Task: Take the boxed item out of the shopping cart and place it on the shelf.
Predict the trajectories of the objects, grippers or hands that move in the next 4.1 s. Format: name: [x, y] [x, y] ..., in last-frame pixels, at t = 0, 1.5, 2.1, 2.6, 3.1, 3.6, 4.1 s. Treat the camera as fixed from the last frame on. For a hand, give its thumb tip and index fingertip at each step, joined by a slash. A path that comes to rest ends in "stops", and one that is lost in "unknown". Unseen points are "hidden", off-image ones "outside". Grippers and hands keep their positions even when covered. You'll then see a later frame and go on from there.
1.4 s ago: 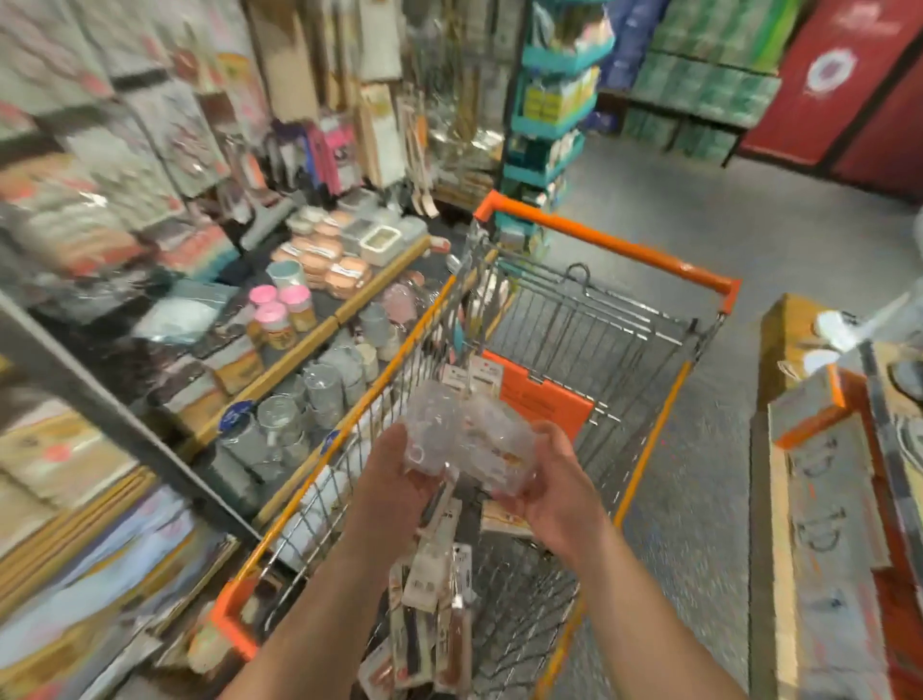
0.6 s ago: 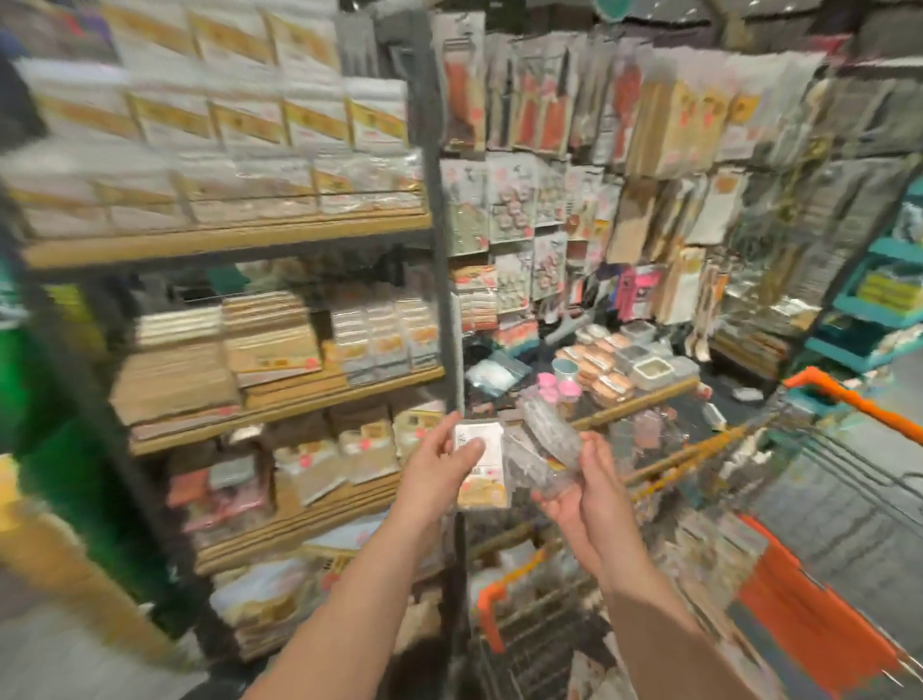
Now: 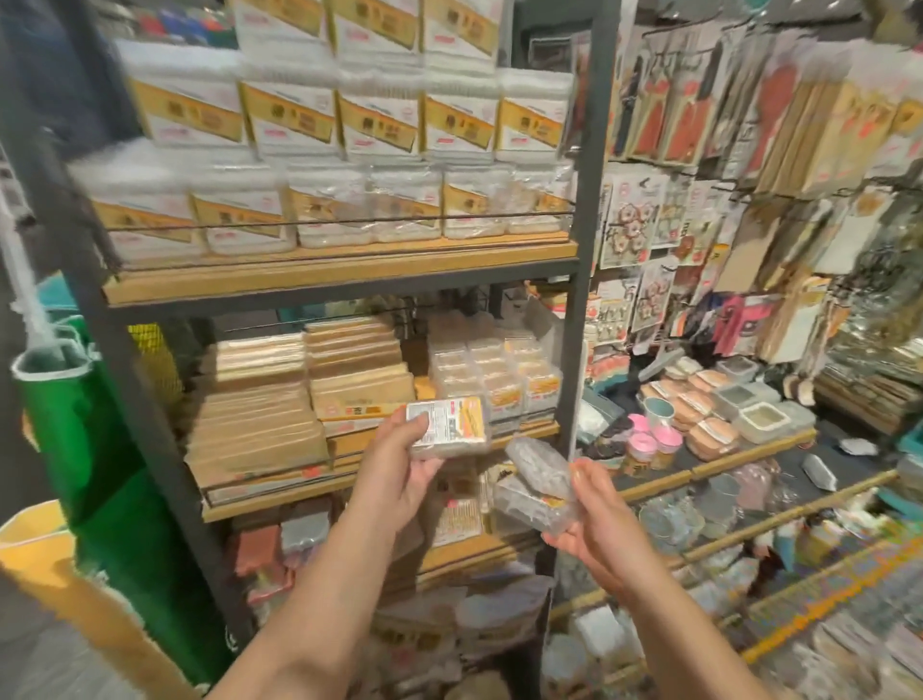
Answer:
clear floss pick box: [447, 426] [523, 328] [534, 327] [530, 318] stops
clear floss pick box: [541, 468] [593, 441] [600, 446] [589, 435] [555, 430] [518, 419] [520, 354]
clear floss pick box: [528, 505] [586, 478] [595, 482] [582, 474] [547, 477] [549, 478] [575, 475]
left hand: [430, 424]/[429, 406] [529, 345]/[515, 333] [539, 350]/[521, 339] [554, 364]/[549, 354] [561, 418]/[548, 413] [513, 425]/[501, 387] [532, 357]/[518, 327]
right hand: [570, 468]/[553, 466] [619, 449]/[606, 451] [621, 448]/[621, 460] [617, 447]/[607, 449] [569, 468]/[561, 426] [571, 453]/[553, 407] [592, 449]/[584, 425]

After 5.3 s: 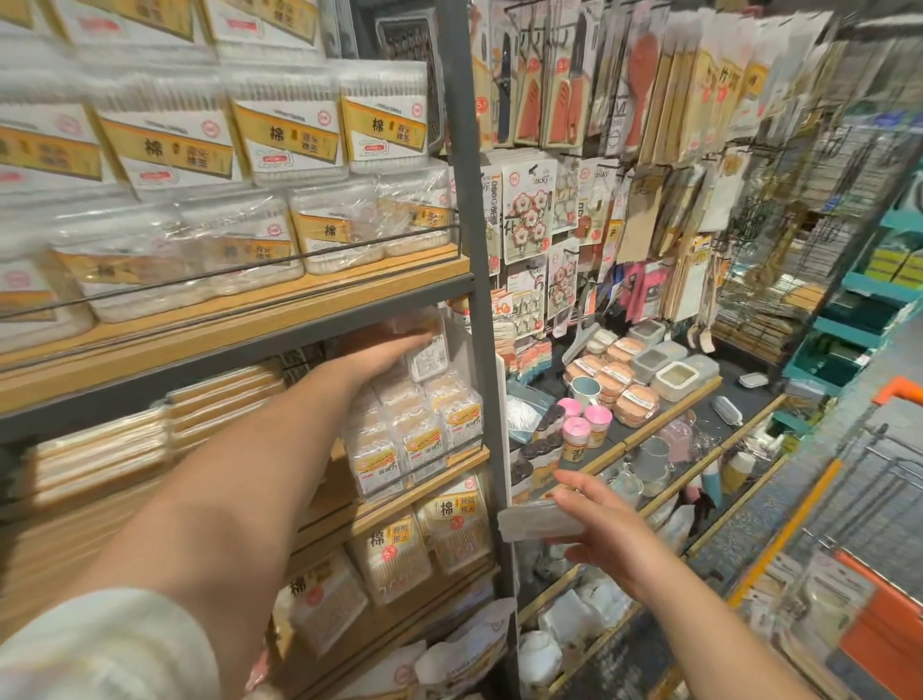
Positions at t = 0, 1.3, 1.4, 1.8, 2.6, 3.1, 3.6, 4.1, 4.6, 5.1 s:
clear floss pick box: [425, 351] [443, 358] [457, 389] [468, 402] [438, 357] [439, 348] [427, 349] [447, 345] [458, 354] [450, 349]
clear floss pick box: [541, 521] [523, 503] [511, 496] [472, 454] [492, 460] [520, 489] [523, 500] [498, 515] [512, 526] [513, 527]
left hand: [436, 332]/[403, 336] [434, 360]/[389, 343] [443, 382]/[404, 343] [453, 393]/[420, 332] [441, 353]/[418, 343] [446, 331]/[406, 345] [443, 338]/[419, 346] [472, 369]/[437, 351] [487, 379]/[430, 322] [487, 378]/[425, 324]
right hand: [548, 493]/[544, 476] [536, 474]/[526, 479] [524, 466]/[512, 470] [487, 423]/[483, 423] [499, 437]/[488, 397] [527, 464]/[515, 431] [526, 475]/[511, 455] [506, 492]/[485, 479] [517, 500]/[499, 488] [517, 501]/[501, 490]

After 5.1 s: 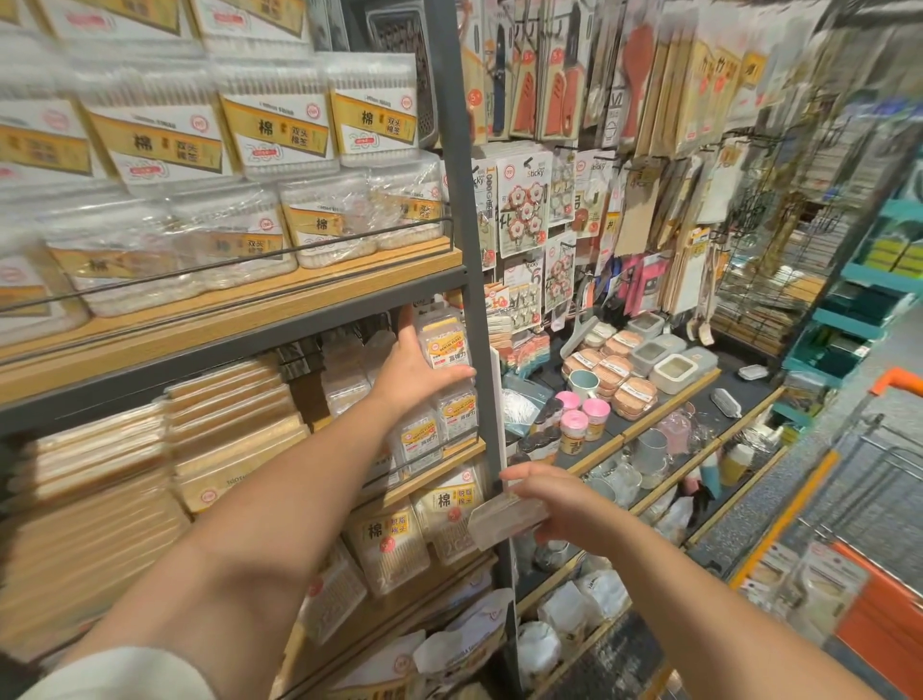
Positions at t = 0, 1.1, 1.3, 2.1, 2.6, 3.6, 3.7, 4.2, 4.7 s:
clear floss pick box: [508, 517] [508, 512] [492, 495] [421, 415] [417, 432] [379, 368] [348, 364] [300, 354] [383, 365]
left hand: [481, 370]/[420, 317] [457, 343]/[425, 352] [456, 342]/[420, 343] [417, 413]/[424, 416] [394, 429]/[396, 385] [381, 370]/[368, 370] [346, 363]/[344, 375] [293, 350]/[284, 355] [373, 349]/[367, 368]
right hand: [512, 491]/[495, 480] [512, 484]/[501, 480] [498, 467]/[489, 450] [469, 369]/[440, 409] [423, 422]/[408, 427] [463, 362]/[461, 372] [470, 366]/[468, 371] [427, 430]/[431, 445] [440, 397]/[468, 371]

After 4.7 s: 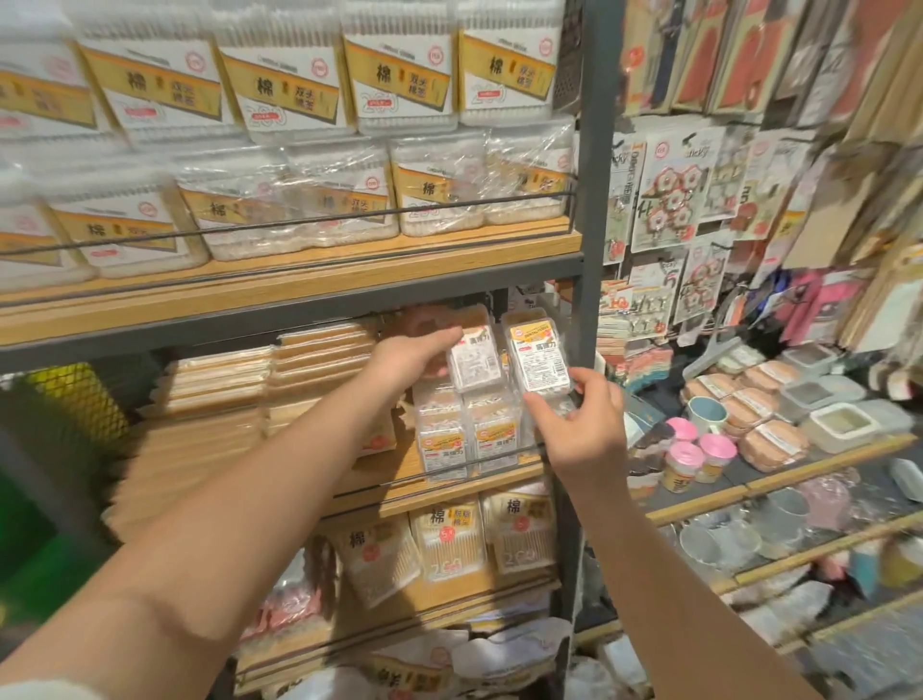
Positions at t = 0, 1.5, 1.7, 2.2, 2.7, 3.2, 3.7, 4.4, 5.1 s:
left hand: [465, 332]/[456, 351] outside outside outside outside outside outside outside outside
right hand: [526, 399]/[565, 375] outside outside outside outside outside outside outside outside

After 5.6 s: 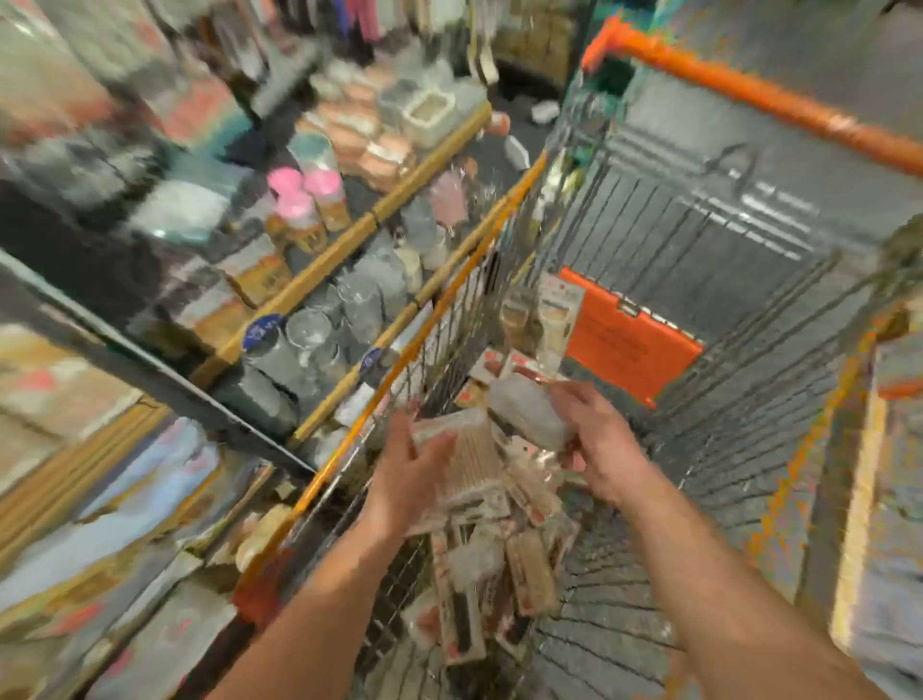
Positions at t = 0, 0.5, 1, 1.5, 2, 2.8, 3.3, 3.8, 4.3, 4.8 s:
clear floss pick box: [528, 410] [55, 524] hidden outside outside outside stops
cotton swab box: [459, 456] outside hidden outside outside outside outside hidden hidden hidden
left hand: [450, 431]/[423, 400] outside unknown
right hand: [553, 395]/[543, 393] [161, 604]/[116, 439] unknown

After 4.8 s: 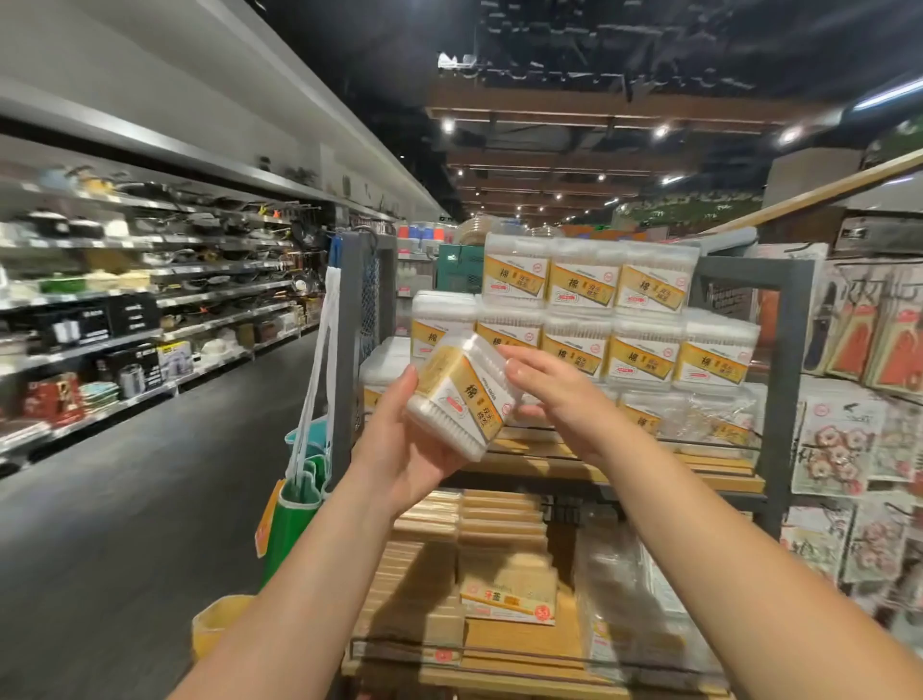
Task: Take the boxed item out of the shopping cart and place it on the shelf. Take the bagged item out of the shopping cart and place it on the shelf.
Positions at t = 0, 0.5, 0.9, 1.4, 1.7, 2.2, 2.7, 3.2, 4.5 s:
cotton swab box: [464, 395] [476, 343] [433, 252] [452, 264] [450, 260] [452, 262] hidden hidden hidden
left hand: [421, 365]/[466, 374] [460, 319]/[465, 310] [417, 237]/[416, 225] [442, 247]/[437, 236] [448, 252]/[417, 228] [690, 405]/[677, 355] outside outside outside
right hand: [498, 361]/[485, 354] [532, 310]/[515, 314] [643, 280]/[662, 269] [630, 274]/[692, 261] [632, 288]/[700, 266] [797, 443]/[894, 424] unknown

